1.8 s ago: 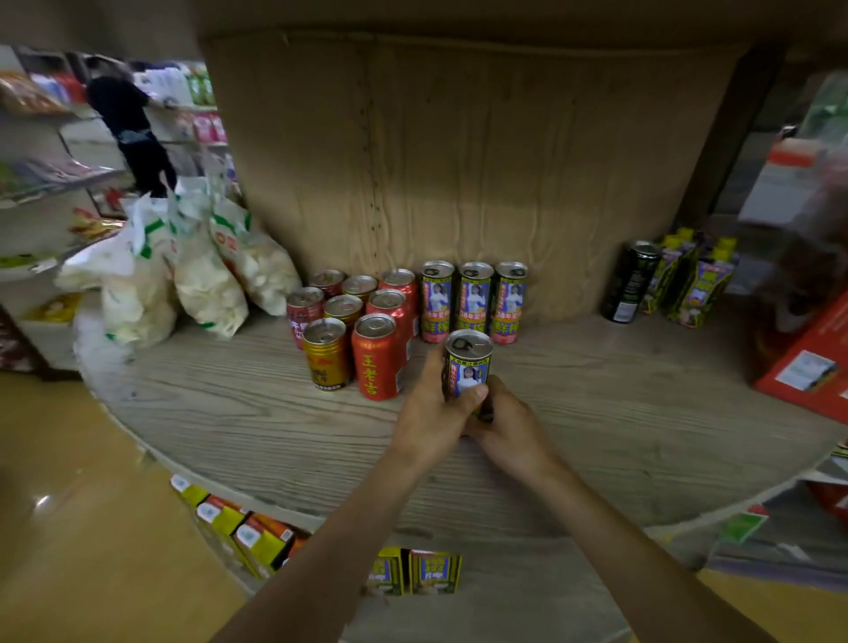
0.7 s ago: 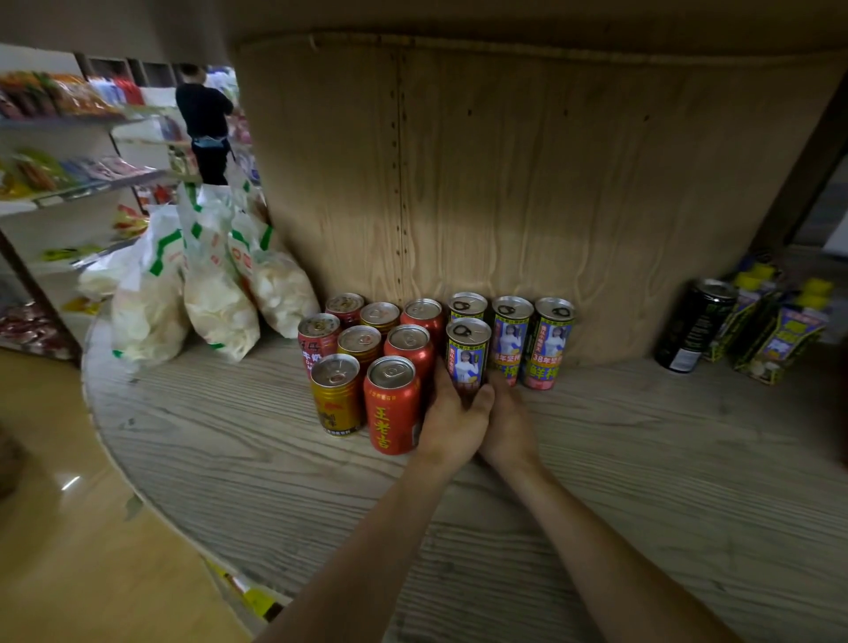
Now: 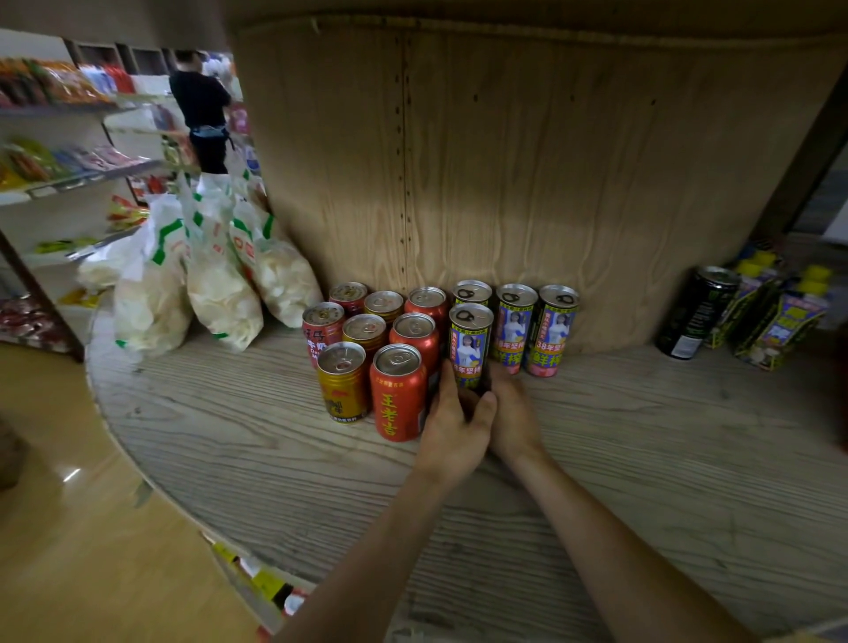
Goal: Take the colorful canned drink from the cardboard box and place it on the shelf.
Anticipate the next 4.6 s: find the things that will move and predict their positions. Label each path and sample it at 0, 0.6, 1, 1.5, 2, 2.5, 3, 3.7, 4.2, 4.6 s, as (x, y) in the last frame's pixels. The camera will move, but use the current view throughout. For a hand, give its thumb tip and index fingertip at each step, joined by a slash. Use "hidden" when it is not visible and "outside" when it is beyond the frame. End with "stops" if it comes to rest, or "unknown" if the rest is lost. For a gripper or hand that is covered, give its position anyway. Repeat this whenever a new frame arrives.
left hand: (487, 395)/(445, 354) (488, 397)/(445, 354) (498, 421)/(462, 378) outside/(638, 574) outside outside outside outside outside outside
right hand: (461, 381)/(469, 361) (459, 376)/(462, 358) (460, 420)/(470, 387) outside outside outside outside outside outside outside

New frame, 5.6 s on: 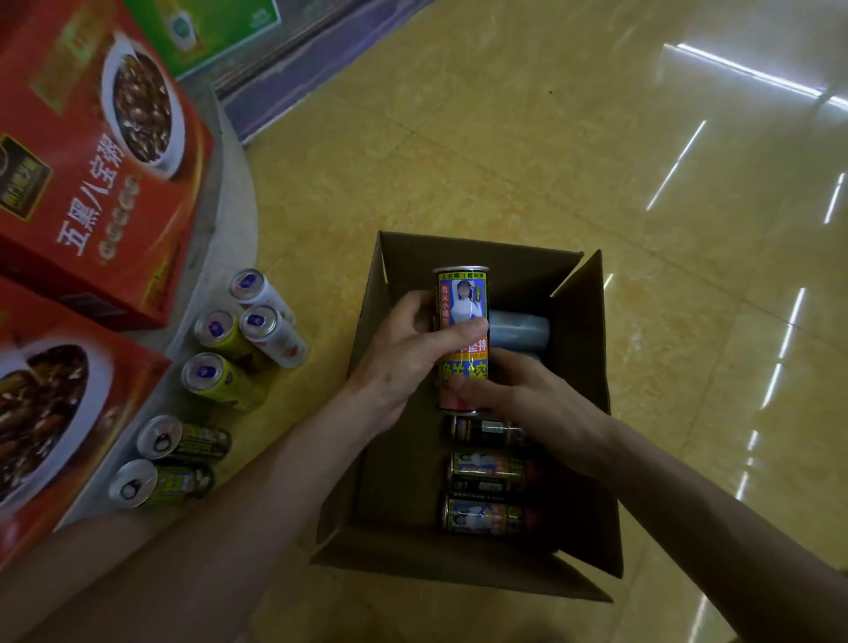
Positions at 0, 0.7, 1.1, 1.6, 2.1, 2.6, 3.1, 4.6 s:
colorful slim drink can: (462, 339) (454, 385) (559, 630) hidden hidden hidden hidden hidden
left hand: (486, 328)/(461, 304) (487, 371)/(464, 353) (684, 627)/(524, 488) unknown
right hand: (449, 378)/(443, 368) (432, 443)/(432, 422) outside unknown

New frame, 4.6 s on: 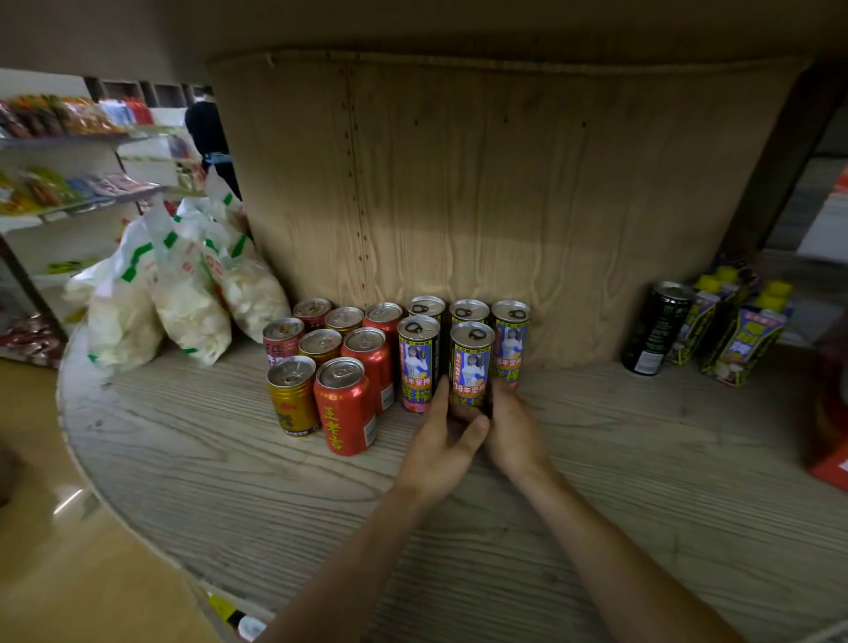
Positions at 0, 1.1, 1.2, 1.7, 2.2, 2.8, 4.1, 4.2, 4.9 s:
left hand: (492, 417)/(448, 376) (475, 443)/(444, 394) (468, 451)/(450, 404) outside outside outside outside outside outside
right hand: (461, 406)/(477, 391) (465, 436)/(479, 398) (479, 456)/(487, 422) outside outside outside outside outside outside

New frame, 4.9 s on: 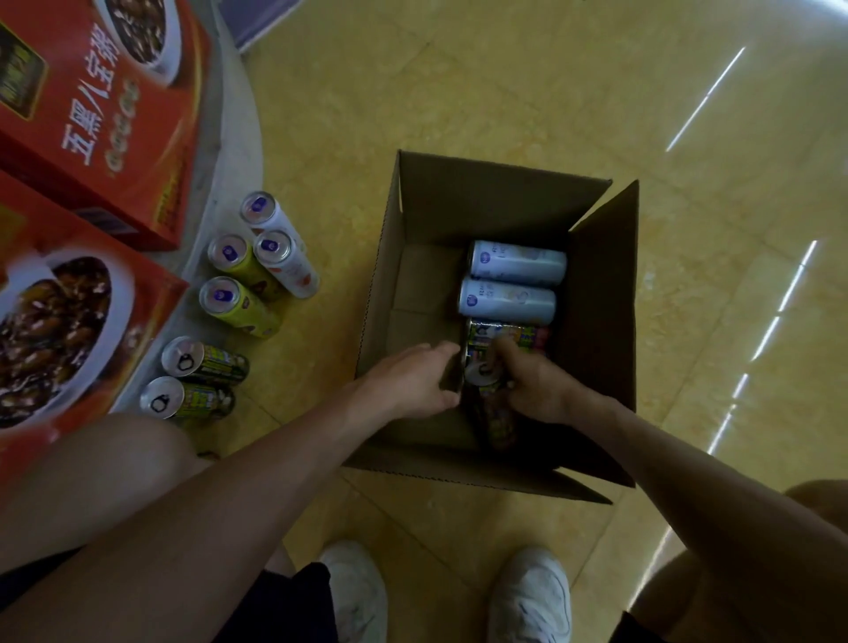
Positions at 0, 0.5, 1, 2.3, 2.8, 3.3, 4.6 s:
colorful slim drink can: (490, 402) (471, 336) (490, 305) (569, 484) hidden hidden hidden
left hand: (461, 395)/(461, 337) (490, 355)/(474, 307) (512, 342)/(489, 279) unknown
right hand: (496, 398)/(488, 362) (484, 316)/(482, 272) (484, 283)/(505, 257) unknown

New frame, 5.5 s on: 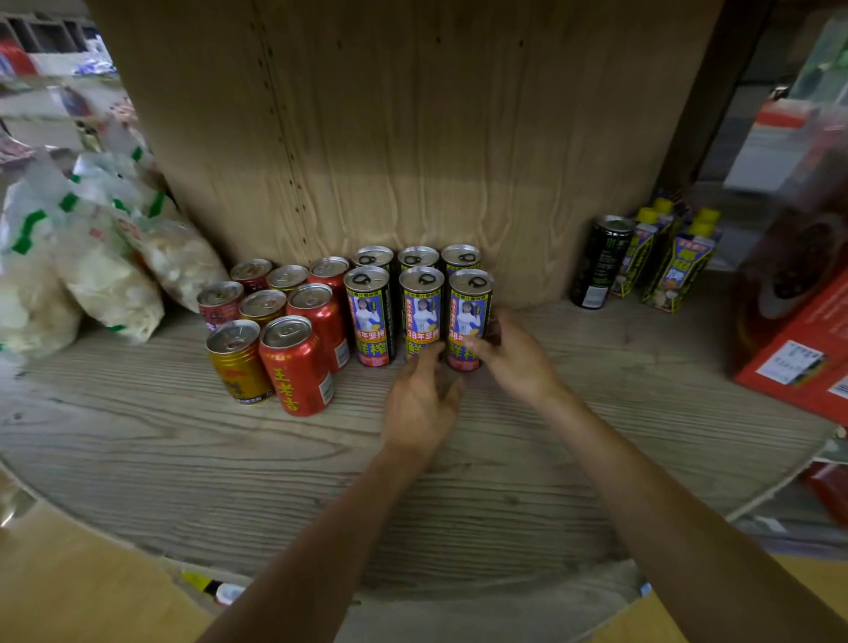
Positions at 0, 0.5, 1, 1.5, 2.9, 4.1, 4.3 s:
left hand: (460, 383)/(440, 343) (469, 390)/(445, 331) (467, 386)/(440, 335) (467, 395)/(445, 340) (466, 400)/(445, 343) outside outside
right hand: (463, 340)/(477, 321) (472, 343)/(481, 319) (466, 347)/(475, 322) (452, 358)/(474, 328) (468, 382)/(473, 335) outside outside

